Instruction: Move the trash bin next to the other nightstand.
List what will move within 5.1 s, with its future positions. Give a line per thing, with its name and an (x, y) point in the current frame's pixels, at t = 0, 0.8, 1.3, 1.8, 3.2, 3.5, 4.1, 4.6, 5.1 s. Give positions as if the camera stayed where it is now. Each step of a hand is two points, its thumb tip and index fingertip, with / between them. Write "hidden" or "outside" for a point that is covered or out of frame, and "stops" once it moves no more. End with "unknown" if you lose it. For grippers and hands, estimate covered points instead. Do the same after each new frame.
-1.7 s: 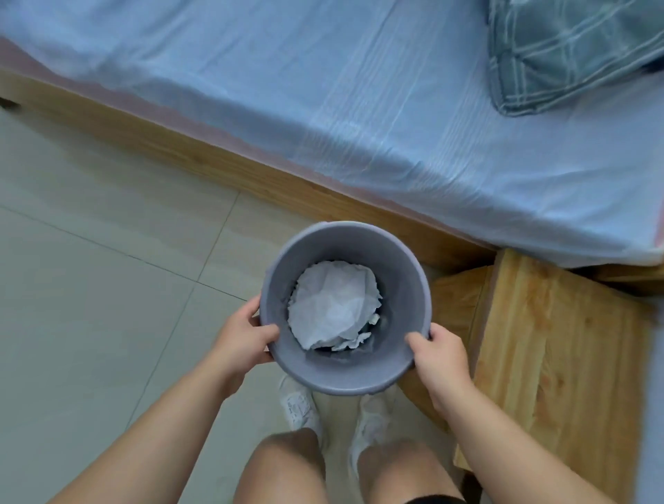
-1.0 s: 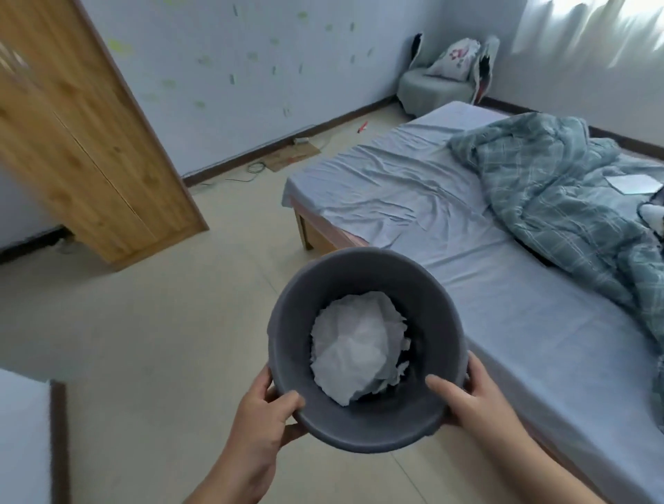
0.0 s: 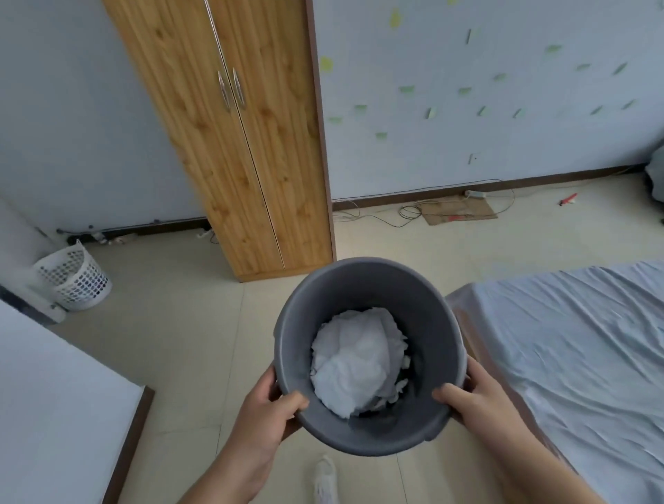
gray plastic trash bin: (370, 356) (467, 155) (522, 113) (648, 110) outside outside outside outside hidden
left hand: (306, 409)/(313, 370) (430, 162)/(435, 156) (490, 114)/(498, 109) (607, 112)/(627, 99) outside outside outside outside unknown
right hand: (437, 397)/(434, 355) (492, 179)/(494, 171) (536, 134)/(545, 127) (651, 124)/outside outside outside outside outside unknown

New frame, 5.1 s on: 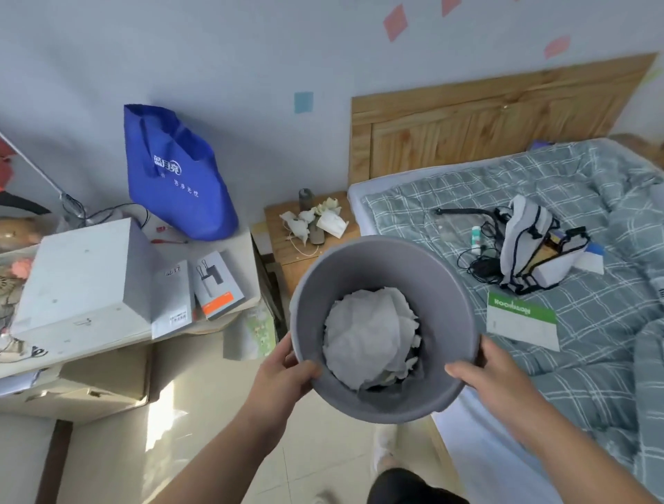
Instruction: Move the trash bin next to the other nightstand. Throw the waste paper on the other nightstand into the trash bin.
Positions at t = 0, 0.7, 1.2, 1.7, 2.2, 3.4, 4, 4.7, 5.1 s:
gray plastic trash bin: (385, 329) (339, 229) (326, 284) (324, 297) (322, 291) stops
small white tissue: (307, 216) (307, 216) (307, 216) (307, 216) (307, 216) (310, 218) (304, 215) (302, 244) (315, 298)
crumpled pale yellow paper: hidden (320, 212) (320, 212) (320, 212) (320, 212) (318, 216) (319, 211) (331, 239) (340, 294)
left hand: (319, 377)/(324, 332) (316, 256)/(309, 241) (309, 311)/(307, 300) (309, 320)/(308, 307) (308, 307)/(295, 309) (314, 212)/(305, 207) (296, 208)/(298, 201) (292, 239)/(295, 230) (307, 289)/(303, 286)
right hand: (447, 373)/(443, 347) (376, 230)/(371, 227) (353, 287)/(349, 285) (346, 301)/(345, 297) (349, 295)/(353, 293) (316, 209)/(313, 203) (318, 200)/(315, 198) (327, 226)/(326, 222) (333, 279)/(334, 277)

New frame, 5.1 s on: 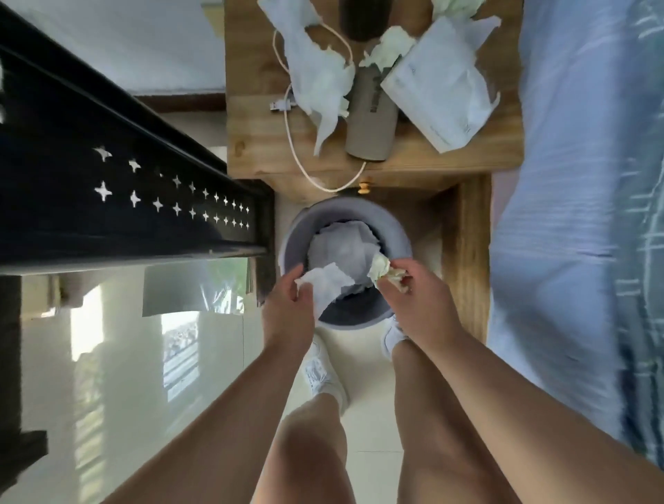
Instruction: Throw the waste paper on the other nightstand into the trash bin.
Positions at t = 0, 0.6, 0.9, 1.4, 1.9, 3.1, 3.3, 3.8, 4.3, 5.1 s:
small white tissue: (326, 285) (338, 248) (338, 248) (338, 248) (338, 248) (338, 248) hidden hidden hidden hidden
crumpled pale yellow paper: (385, 271) (363, 276) (363, 276) (363, 276) (363, 276) (363, 276) (363, 276) hidden hidden hidden
large white tissue sheet: (311, 64) (311, 64) (311, 64) (308, 85) (319, 93) (303, 66) (317, 171) (347, 277) (347, 258) (347, 258)
small pale yellow paper scrap: (390, 48) (390, 48) (390, 48) (368, 48) (395, 19) (438, 84) (436, 145) (384, 255) hidden hidden
left hand: (306, 284)/(302, 262) (312, 209)/(315, 194) (310, 59)/(286, 35) (306, 79)/(299, 68) (274, 41)/(287, 20) (216, 49)/(233, 37) (236, 184)/(258, 176) (312, 285)/(321, 287) (325, 257)/(328, 251) (334, 68)/(306, 22)
right hand: (380, 280)/(385, 263) (410, 192)/(407, 182) (412, 38)/(415, 17) (389, 52)/(376, 51) (402, 19)/(389, 9) (435, 93)/(425, 77) (428, 155)/(421, 138) (384, 260)/(379, 261) (372, 245)/(378, 223) outside

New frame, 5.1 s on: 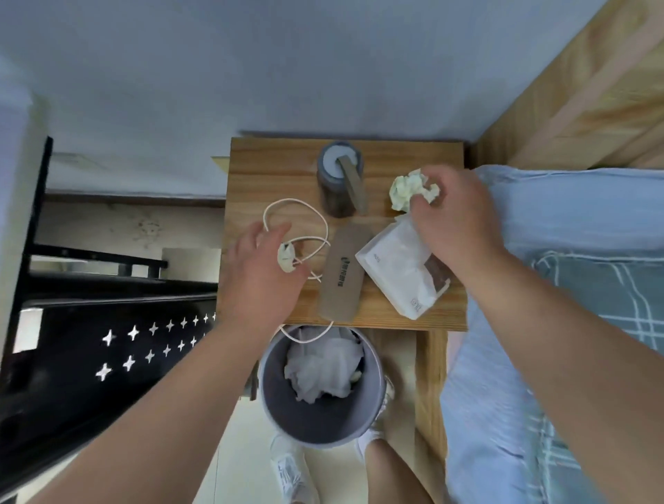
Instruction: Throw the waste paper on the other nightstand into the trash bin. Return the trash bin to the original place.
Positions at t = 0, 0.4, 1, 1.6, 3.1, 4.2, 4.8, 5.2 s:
crumpled pale yellow tissue: (286, 257) (288, 263) (283, 242) (273, 360) (309, 376) stops
pale yellow paper ball: (412, 190) (408, 195) (430, 154) (393, 349) (339, 377) stops
left hand: (307, 260)/(287, 221) (298, 271)/(299, 242) (303, 244)/(297, 216) (291, 376)/(279, 350) (265, 399)/(271, 379) unknown
right hand: (417, 195)/(422, 170) (403, 212)/(414, 173) (433, 175)/(432, 136) (380, 381)/(387, 343) (376, 390)/(372, 388) unknown

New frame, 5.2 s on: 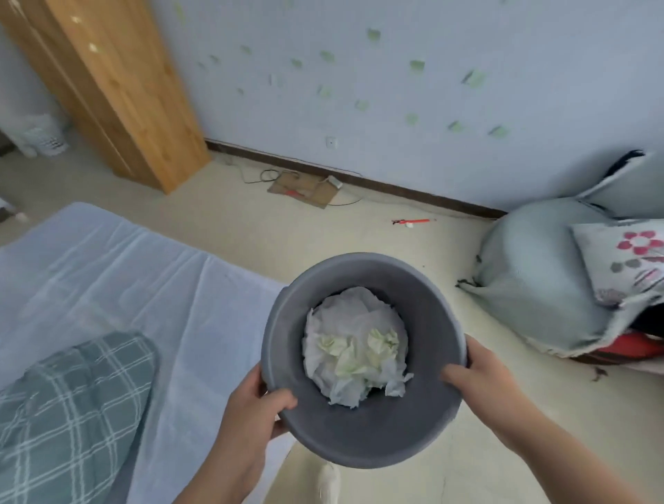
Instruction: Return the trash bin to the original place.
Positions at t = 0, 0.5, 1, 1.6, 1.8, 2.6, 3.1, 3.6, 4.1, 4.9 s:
gray plastic trash bin: (363, 360) (480, 247) (489, 148) (382, 89) (361, 81) (268, 76) (206, 66) (136, 64) (62, 71) outside
left hand: (291, 407)/(297, 368) (412, 255)/(423, 243) (443, 164)/(446, 156) (358, 102)/(355, 96) (342, 95)/(339, 88) (261, 90)/(254, 84) (202, 75)/(195, 74) (138, 76)/(129, 75) (60, 83)/(51, 83) outside
right hand: (446, 379)/(427, 348) (540, 284)/(532, 262) (532, 161)/(525, 155) (411, 95)/(405, 92) (387, 84)/(382, 83) (284, 74)/(279, 73) (224, 67)/(218, 66) (150, 60)/(143, 61) (81, 66)/(74, 67) outside

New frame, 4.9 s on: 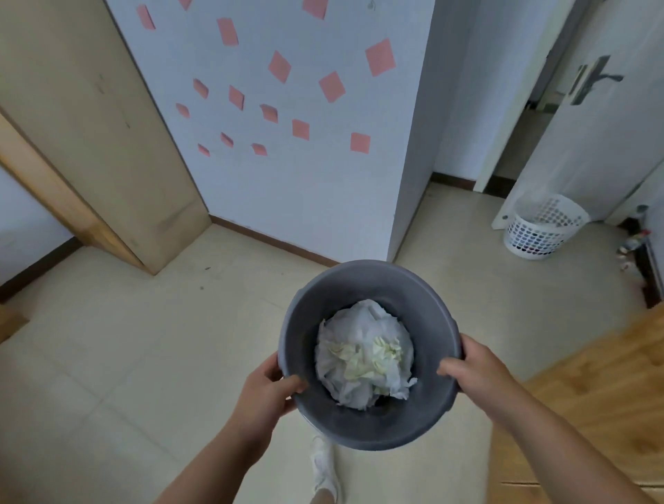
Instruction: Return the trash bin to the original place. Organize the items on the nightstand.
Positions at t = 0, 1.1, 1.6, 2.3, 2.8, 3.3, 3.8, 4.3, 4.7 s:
gray plastic trash bin: (370, 354) (346, 208) (334, 260) (335, 264) (335, 264) (335, 264) hidden hidden hidden
left hand: (304, 390)/(309, 355) (320, 222)/(321, 214) (315, 271)/(315, 267) (309, 247)/(308, 246) (262, 217)/(267, 215) (233, 270)/(238, 263) (375, 387)/(367, 381) (432, 474)/(422, 462) outside
right hand: (440, 371)/(428, 349) (376, 208)/(373, 207) (356, 263)/(354, 260) (358, 246)/(358, 248) (336, 204)/(335, 208) (299, 207)/(300, 209) (273, 291)/(276, 293) (265, 385)/(272, 384) outside

